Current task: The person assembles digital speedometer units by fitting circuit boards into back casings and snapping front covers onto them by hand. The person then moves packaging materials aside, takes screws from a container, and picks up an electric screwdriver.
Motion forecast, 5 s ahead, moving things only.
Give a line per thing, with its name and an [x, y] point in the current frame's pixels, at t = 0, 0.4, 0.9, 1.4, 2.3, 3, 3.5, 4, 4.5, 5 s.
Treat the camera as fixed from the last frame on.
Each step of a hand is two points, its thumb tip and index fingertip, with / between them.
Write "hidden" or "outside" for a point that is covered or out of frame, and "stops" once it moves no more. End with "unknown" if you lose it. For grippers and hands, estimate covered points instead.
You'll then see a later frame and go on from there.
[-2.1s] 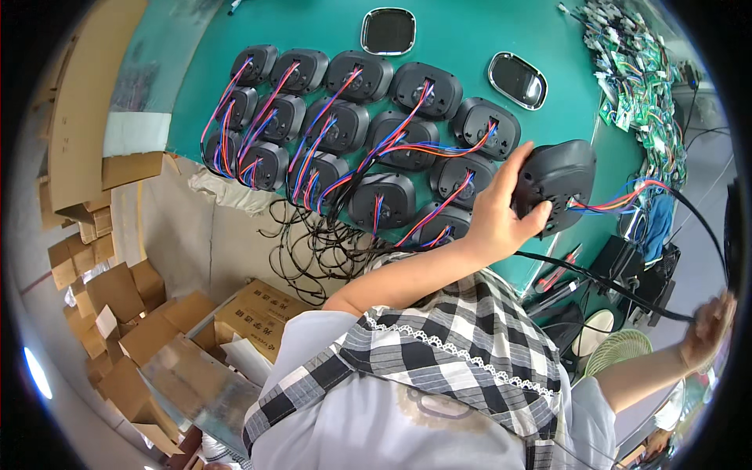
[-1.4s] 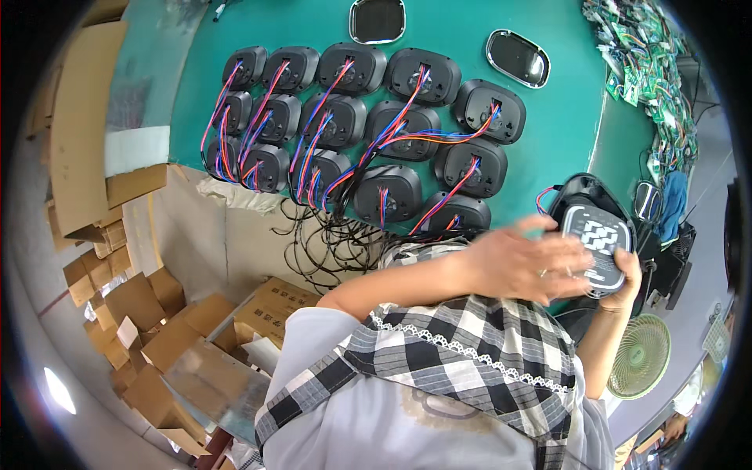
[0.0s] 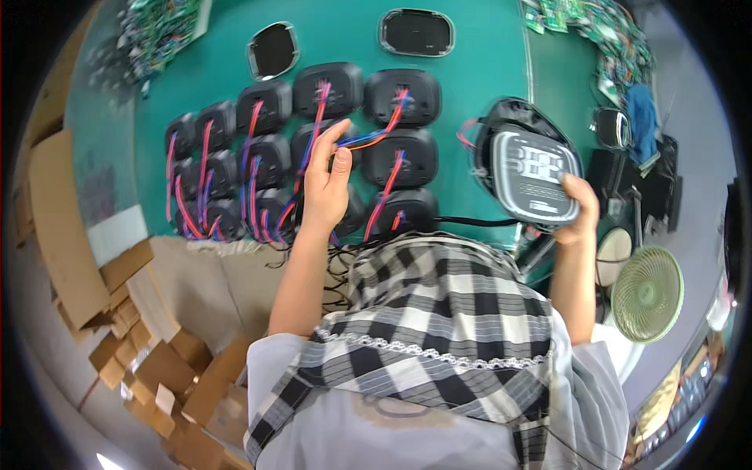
black back casing with wires: [517, 141] [471, 126] [449, 117] [434, 108] [438, 135] [461, 111] [460, 125] [470, 121] [525, 197] [490, 172]
speedometer display board: [536, 176] [476, 171] [466, 150] [458, 130] [489, 150] [465, 129] [467, 140] [470, 140] [543, 214] [489, 191]
chrome-rimmed front cover: [273, 51] [273, 51] [273, 51] [273, 51] [273, 51] [273, 51] [273, 51] [273, 51] [270, 52] [430, 134]
left hand: [347, 147]/[346, 126] [436, 120]/[447, 118] [416, 123]/[424, 107] [402, 122]/[401, 100] [400, 130]/[408, 115] [390, 101]/[428, 113] [405, 110]/[429, 118] [451, 126]/[417, 88] [304, 53]/[286, 55] [378, 105]/[384, 98]
right hand: [566, 178]/[543, 168] [503, 171]/[501, 115] [471, 183]/[515, 108] [472, 157]/[490, 143] [503, 153]/[513, 130] [458, 180]/[493, 102] [466, 181]/[486, 96] [490, 156]/[487, 115] [557, 217]/[545, 172] [513, 203]/[506, 140]

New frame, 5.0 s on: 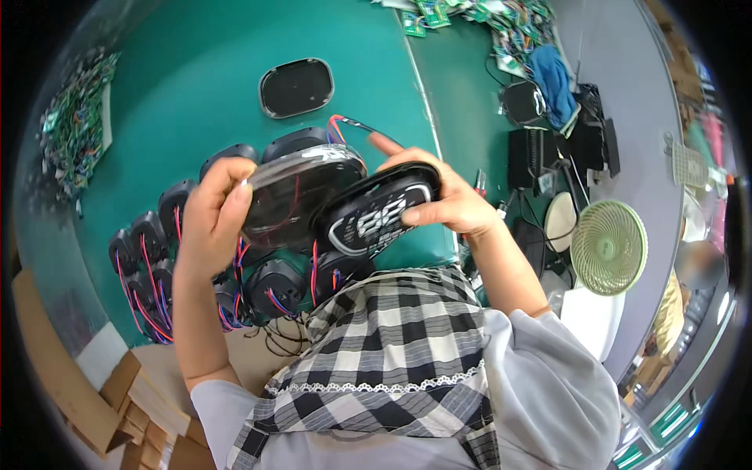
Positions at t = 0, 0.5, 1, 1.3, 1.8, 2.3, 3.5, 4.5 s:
black back casing with wires: [374, 202] [392, 185] [353, 227] [365, 225] [355, 227] [374, 218] [434, 201] [445, 170]
speedometer display board: [380, 221] [400, 198] hidden hidden hidden hidden hidden hidden
chrome-rimmed front cover: [300, 194] [286, 210] [295, 245] [307, 245] [289, 253] [299, 253] hidden hidden
left hand: [246, 186]/[253, 175] [224, 199]/[224, 180] [329, 195]/[311, 168] [339, 198]/[324, 170] [340, 197]/[320, 167] [345, 204]/[333, 178] [397, 219]/[353, 151] [349, 331]/[347, 321]
right hand: [406, 224]/[383, 162] [423, 196]/[410, 166] [387, 215]/[387, 168] [407, 208]/[393, 166] [402, 198]/[403, 142] [459, 176]/[433, 158] [457, 222]/[454, 167] [459, 173]/[435, 154]

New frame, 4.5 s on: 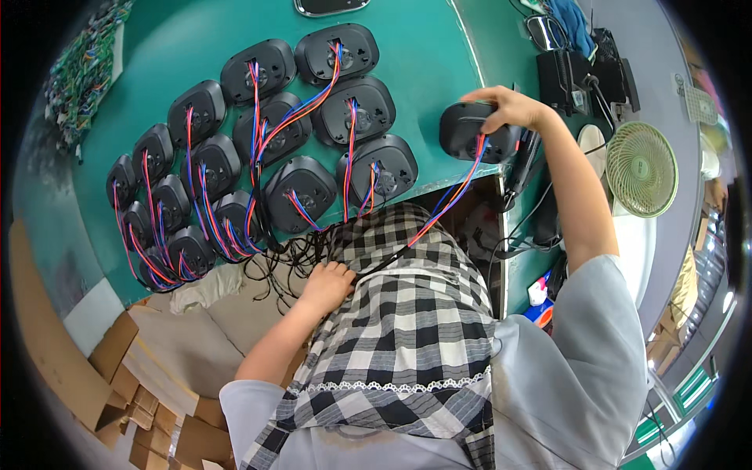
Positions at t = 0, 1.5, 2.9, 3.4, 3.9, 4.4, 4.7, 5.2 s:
black back casing with wires: [476, 132] [406, 102] stops
stack of white foam sheets: [629, 253] [629, 253] [556, 290] [577, 294] [556, 298] stops
black bottle lid: hidden hidden hidden hidden [571, 30] [596, 57] [602, 84] [668, 153]
left hand: [352, 286]/[350, 275] [408, 211]/[417, 160] [630, 176]/[639, 168] [600, 71]/[595, 59] [574, 51]/[573, 41] [602, 68]/[600, 54] [606, 94]/[608, 76] [654, 185]/[670, 159]
right hand: [489, 133]/[463, 106] [575, 277]/[573, 275] [554, 357]/[555, 361] [594, 338]/[608, 341] [620, 298]/[631, 294] [663, 265]/[675, 263] [643, 226]/[652, 217] [663, 155]/[678, 147]

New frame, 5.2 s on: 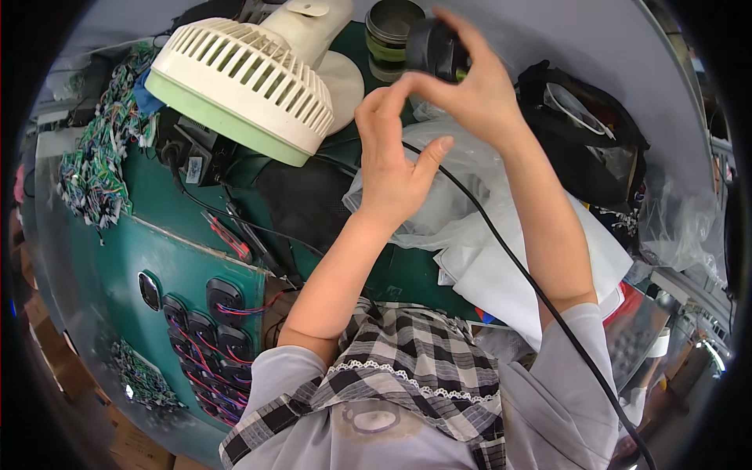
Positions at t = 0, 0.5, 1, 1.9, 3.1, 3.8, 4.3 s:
stack of white foam sheets: [523, 264] [523, 264] [523, 264] [537, 262] [646, 277] [652, 276] [652, 276]
clear plastic bag: [435, 194] [435, 194] [435, 194] [454, 170] [506, 171] stops
black bottle lid: [435, 51] [384, 17] [377, 22] [413, 21] [413, 21] [413, 21] hidden
yellow screw container: hidden hidden hidden [578, 202] [574, 212] [555, 210] [568, 203]
yellow container lid: hidden hidden hidden hidden [560, 246] [554, 240] [557, 262]
left hand: [442, 133]/[410, 84] [392, 266]/[394, 252] [427, 255]/[439, 238] [504, 238]/[513, 211] [551, 217]/[548, 200] [538, 205]/[526, 192] [416, 316]/[421, 308]
right hand: [415, 78]/[442, 14] [390, 37]/outside [386, 39]/outside [578, 237]/[604, 223] [665, 301]/[686, 309] [568, 252]/[580, 239] [573, 207]/[575, 207]

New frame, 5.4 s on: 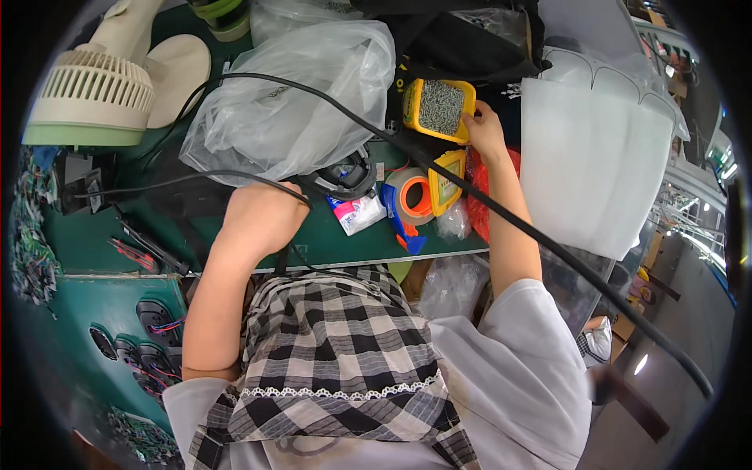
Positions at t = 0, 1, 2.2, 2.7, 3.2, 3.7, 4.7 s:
yellow screw container: [439, 109] [455, 111] [450, 121] stops
handful of screws: hidden [453, 103] [458, 113] [471, 143] [192, 318] [147, 347] [145, 303]
black electric screwdriver: [150, 244] [150, 244] [150, 244] [150, 244] [150, 244] [139, 223] [205, 267]
left hand: [298, 204]/[286, 209] [461, 136]/[453, 129] [452, 88]/[463, 99] [477, 116]/[480, 139] [172, 296]/[184, 312] [132, 334]/[140, 346] [127, 291]/[140, 301]
right hand: [464, 113]/[471, 102] [469, 125]/[474, 117] [487, 125]/[477, 121] [514, 140]/[516, 134] [244, 196]/[226, 186] [150, 216]/[135, 184] [222, 281]/[192, 208]

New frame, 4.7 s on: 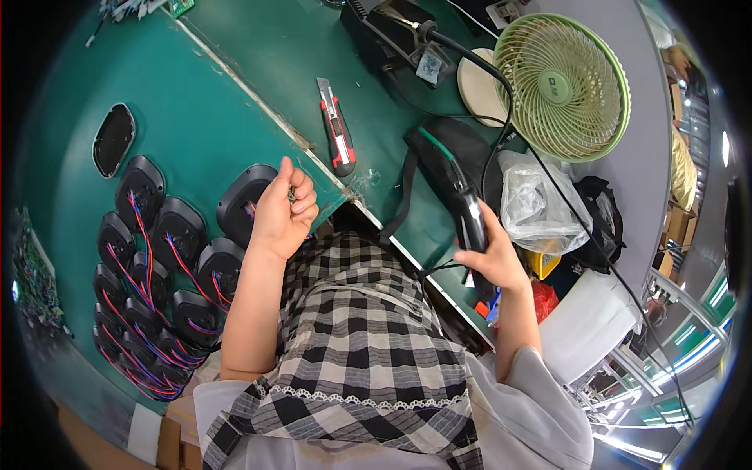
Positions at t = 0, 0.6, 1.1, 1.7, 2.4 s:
black electric screwdriver: [475, 241] [404, 135] [411, 166] [404, 160] [430, 149]
black fabric pouch: [458, 164] [458, 164] [462, 182] [467, 193] [467, 193]
left hand: [280, 158]/[290, 186] [399, 107]/[398, 103] [399, 123]/[407, 107] [402, 177]/[397, 177] [388, 104]/[386, 109]
right hand: [453, 259]/[472, 198] [402, 144]/[426, 115] [456, 184]/[461, 147] [435, 124]/[434, 123] [424, 136]/[436, 128]

